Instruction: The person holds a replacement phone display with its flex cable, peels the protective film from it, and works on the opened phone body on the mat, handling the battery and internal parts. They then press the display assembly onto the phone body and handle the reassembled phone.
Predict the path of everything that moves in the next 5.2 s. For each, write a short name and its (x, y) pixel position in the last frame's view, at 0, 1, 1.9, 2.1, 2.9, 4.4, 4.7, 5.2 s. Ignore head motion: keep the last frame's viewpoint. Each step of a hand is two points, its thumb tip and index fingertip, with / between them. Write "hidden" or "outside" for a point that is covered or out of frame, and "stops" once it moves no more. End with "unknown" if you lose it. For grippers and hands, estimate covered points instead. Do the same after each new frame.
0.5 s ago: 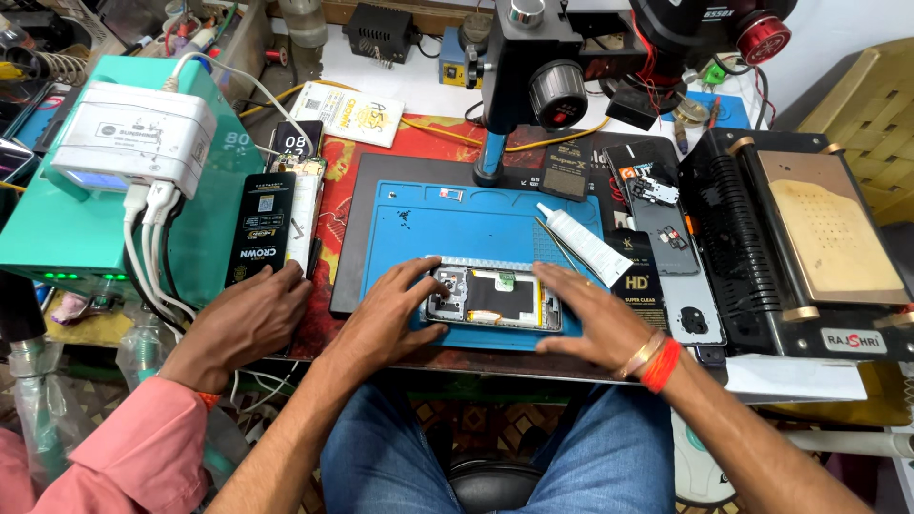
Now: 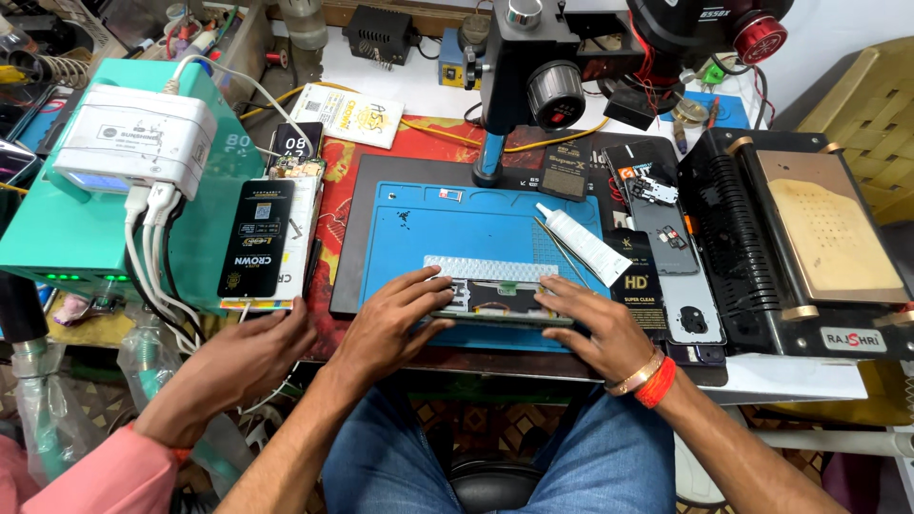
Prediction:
opened smartphone with pale green frame and black display: (498, 301) (503, 276) (488, 271) (496, 257) (511, 275) (486, 281) (456, 282) (483, 270)
left hand: (450, 325)/(449, 297) (455, 285)/(469, 265) (472, 279)/(471, 248) (470, 272)/(453, 224) (500, 287)/(499, 263) (445, 294)/(443, 274) (448, 296)/(443, 280) (465, 288)/(460, 261)
right hand: (547, 337)/(538, 294) (555, 301)/(545, 272) (500, 282)/(500, 263) (523, 265)/(527, 247) (538, 285)/(531, 256) (527, 293)/(523, 268) (473, 297)/(464, 278) (516, 277)/(513, 257)

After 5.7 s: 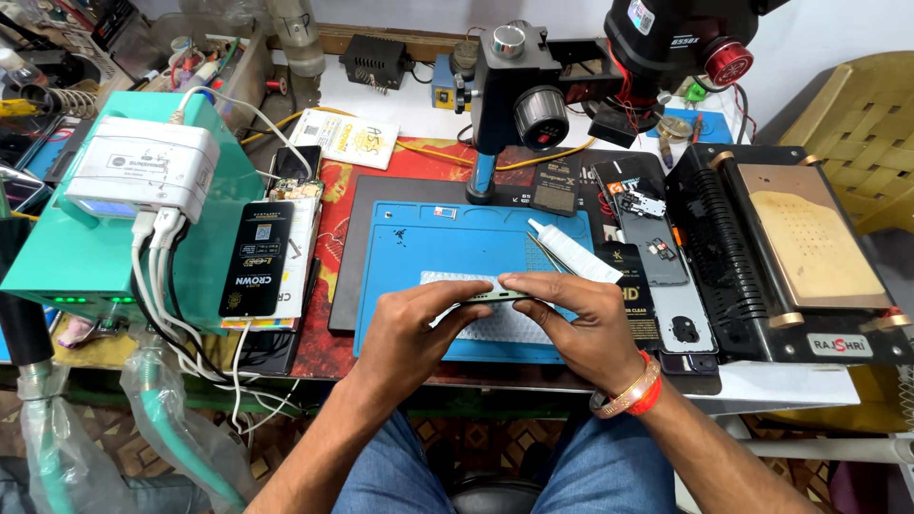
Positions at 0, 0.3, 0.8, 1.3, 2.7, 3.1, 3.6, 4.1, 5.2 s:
opened smartphone with pale green frame and black display: (494, 296) (494, 297) (498, 317) (498, 326) (512, 311) (516, 301) (505, 288) (501, 298) (474, 301)
left hand: (484, 312)/(484, 283) (486, 311)/(484, 283) (481, 297)/(481, 276) (489, 297)/(489, 283) (516, 305)/(510, 281) (526, 318)/(520, 287) (489, 303)/(487, 282) (490, 307)/(484, 294) (426, 304)/(425, 287)
right hand: (516, 308)/(505, 280) (517, 308)/(510, 284) (534, 296)/(531, 273) (536, 297)/(532, 277) (553, 299)/(548, 265) (540, 303)/(531, 279) (549, 286)/(542, 260) (522, 306)/(513, 287) (528, 304)/(515, 283)

